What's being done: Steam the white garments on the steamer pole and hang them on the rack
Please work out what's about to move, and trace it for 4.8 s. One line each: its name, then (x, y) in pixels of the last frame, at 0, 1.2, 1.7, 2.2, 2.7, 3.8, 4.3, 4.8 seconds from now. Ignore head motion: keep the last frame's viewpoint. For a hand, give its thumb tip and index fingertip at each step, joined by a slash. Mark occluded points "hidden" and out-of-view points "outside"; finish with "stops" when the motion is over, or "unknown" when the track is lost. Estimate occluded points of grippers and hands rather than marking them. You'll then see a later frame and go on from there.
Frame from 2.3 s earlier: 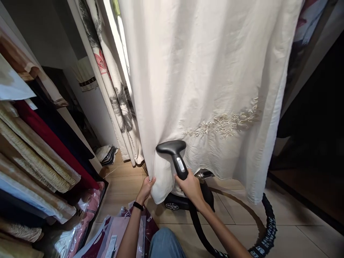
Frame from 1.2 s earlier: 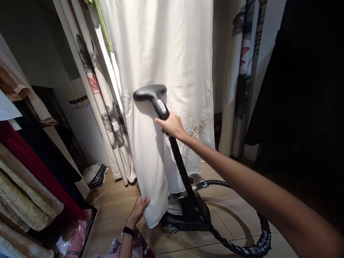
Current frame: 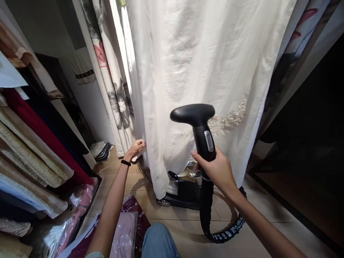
black garment steamer nozzle: (198, 125) (138, 162) (133, 170) (136, 120) (137, 165) (172, 156) (203, 141) (218, 139)
white sleeveless dress on wooden hanger: (204, 79) (197, 91) (197, 94) (194, 83) (193, 85) (185, 82) (191, 80) (197, 77)
left hand: (148, 143)/(148, 143) (119, 184)/(122, 179) (118, 186)/(125, 180) (128, 191)/(135, 186) (118, 187)/(125, 180) (114, 169)/(124, 166) unknown
right hand: (192, 152)/(201, 155) (143, 183)/(146, 179) (140, 189)/(143, 186) (139, 143)/(145, 139) (146, 185)/(149, 182) (176, 176)/(181, 173) (199, 161)/(207, 163) (214, 159)/(220, 160)

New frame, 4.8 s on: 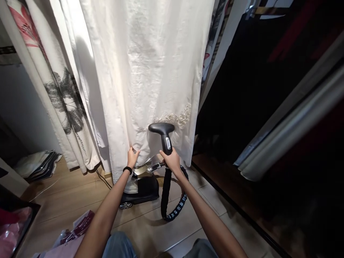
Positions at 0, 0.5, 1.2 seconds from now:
black garment steamer nozzle: (163, 134) (168, 146) (157, 150)
white sleeveless dress on wooden hanger: (148, 79) (129, 77) (118, 76)
left hand: (140, 150)/(135, 147) (127, 153)/(126, 154) (116, 154)/(113, 152)
right hand: (161, 151)/(165, 151) (166, 159)/(170, 159) (156, 164)/(158, 163)

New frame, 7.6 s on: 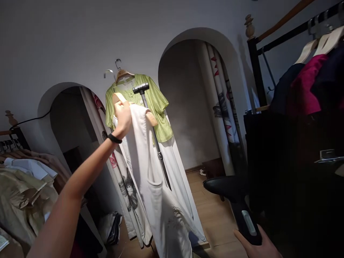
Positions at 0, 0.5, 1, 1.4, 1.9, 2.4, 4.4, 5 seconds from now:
black garment steamer nozzle: (236, 201) (239, 202) (242, 204) (223, 192) (154, 143) (155, 169) (141, 140) (147, 133)
white sleeveless dress on wooden hanger: hidden (171, 174) (172, 192) (174, 182) (168, 179) (172, 179) hidden (171, 173)

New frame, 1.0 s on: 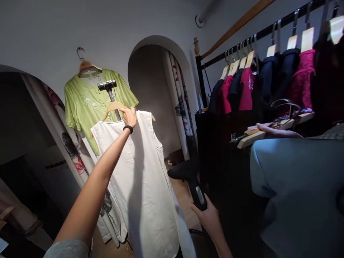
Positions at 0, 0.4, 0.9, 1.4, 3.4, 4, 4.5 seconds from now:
black garment steamer nozzle: (191, 179) (180, 173) (125, 140) (127, 165) (111, 137) (117, 130) (114, 135)
white sleeveless dress on wooden hanger: (142, 183) (143, 174) (139, 172) (143, 171) hidden (142, 166) (144, 168)
left hand: (132, 107)/(124, 109) (116, 132)/(108, 127) (124, 184)/(126, 188) (125, 201)/(126, 203) unknown
right hand: (191, 200)/(194, 195) (179, 194)/(182, 189) (127, 158)/(134, 158) (131, 181)/(134, 179) (117, 154)/(121, 150) (130, 141)/(131, 135) (128, 135)/(127, 131)

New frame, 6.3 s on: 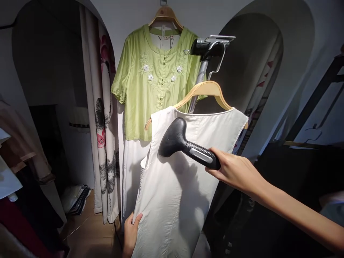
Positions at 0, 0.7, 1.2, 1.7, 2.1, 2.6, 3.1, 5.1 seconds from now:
black garment steamer nozzle: (181, 143) (180, 150) (175, 155) (195, 149) (188, 169) (221, 136) (189, 175) (209, 148)
white sleeveless dress on wooden hanger: (180, 183) (179, 184) (179, 181) (170, 183) (165, 180) (155, 182) (152, 182) hidden
left hand: (141, 212)/(142, 217) (142, 213)/(142, 216) (145, 214)/(144, 217) (143, 213)/(141, 216) (141, 212)/(136, 214) (130, 209)/(125, 210) (127, 208)/(121, 209) unknown
right hand: (206, 166)/(207, 157) (204, 172)/(205, 165) (193, 183)/(194, 175) (197, 176)/(203, 177) (193, 193)/(198, 197) (215, 160)/(216, 163) (191, 198)/(196, 201) (203, 169)/(204, 171)

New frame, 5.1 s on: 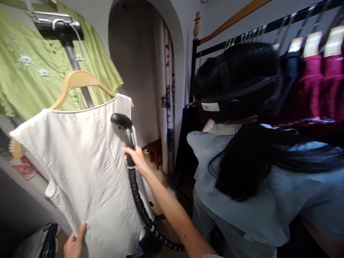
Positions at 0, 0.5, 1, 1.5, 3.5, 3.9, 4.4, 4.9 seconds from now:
black garment steamer nozzle: (125, 129) (121, 166) (103, 167) (91, 193) (107, 180) (109, 174) (118, 174) (119, 181)
white sleeveless dress on wooden hanger: hidden (105, 170) (114, 161) (122, 158) (122, 154) (113, 155) (107, 156) (102, 156)
right hand: (123, 149)/(128, 150) (119, 187)/(124, 186) (107, 190)/(113, 189) (99, 215)/(102, 210) (110, 206)/(116, 201) (110, 198)/(116, 195) (117, 194)/(124, 193) (124, 197)/(128, 196)

